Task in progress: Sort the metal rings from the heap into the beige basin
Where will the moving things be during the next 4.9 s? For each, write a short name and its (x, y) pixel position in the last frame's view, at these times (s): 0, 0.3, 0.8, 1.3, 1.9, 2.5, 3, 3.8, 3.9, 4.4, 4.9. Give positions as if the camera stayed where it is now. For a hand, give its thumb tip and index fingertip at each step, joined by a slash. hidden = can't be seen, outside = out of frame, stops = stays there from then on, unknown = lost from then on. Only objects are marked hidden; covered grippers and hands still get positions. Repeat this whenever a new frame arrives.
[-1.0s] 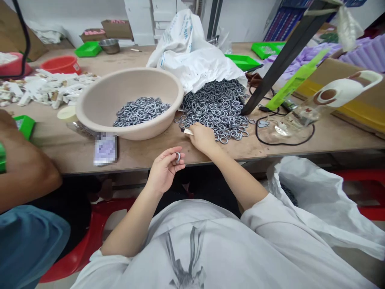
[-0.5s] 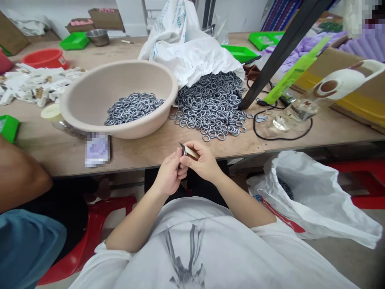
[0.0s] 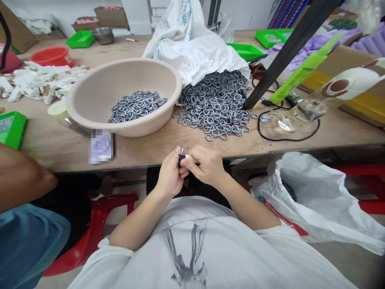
small trimming knife: (183, 157) (182, 157) (192, 124) (195, 149) (182, 159) (185, 121) (192, 148) (187, 144) (189, 135) (189, 120) (190, 151)
handful of metal rings: (181, 156) (180, 155) (177, 159) (182, 155) (180, 157) (167, 164) (181, 162) (183, 164) (182, 167) (167, 163) (178, 158)
left hand: (183, 145)/(180, 159) (185, 149)/(181, 162) (180, 153)/(182, 149) (184, 146)/(183, 160) (184, 152)/(179, 169) (172, 153)/(176, 154) (188, 150)/(185, 162) (185, 158)/(179, 171) (183, 159)/(179, 173) (170, 148)/(174, 154) (178, 148)/(179, 161)
right hand: (182, 160)/(191, 164) (187, 150)/(195, 159) (192, 126)/(194, 126) (186, 148)/(188, 151) (182, 156)/(194, 165) (186, 124)/(186, 126) (181, 151)/(183, 150) (186, 146)/(197, 157) (186, 135)/(193, 145) (184, 123)/(187, 127) (181, 148)/(180, 147)

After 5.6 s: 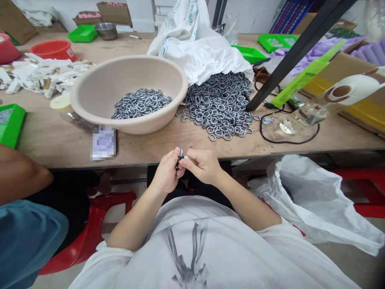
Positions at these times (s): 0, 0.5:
small trimming knife: (182, 158) (183, 122)
right hand: (179, 162)/(188, 169) (183, 124)/(184, 121)

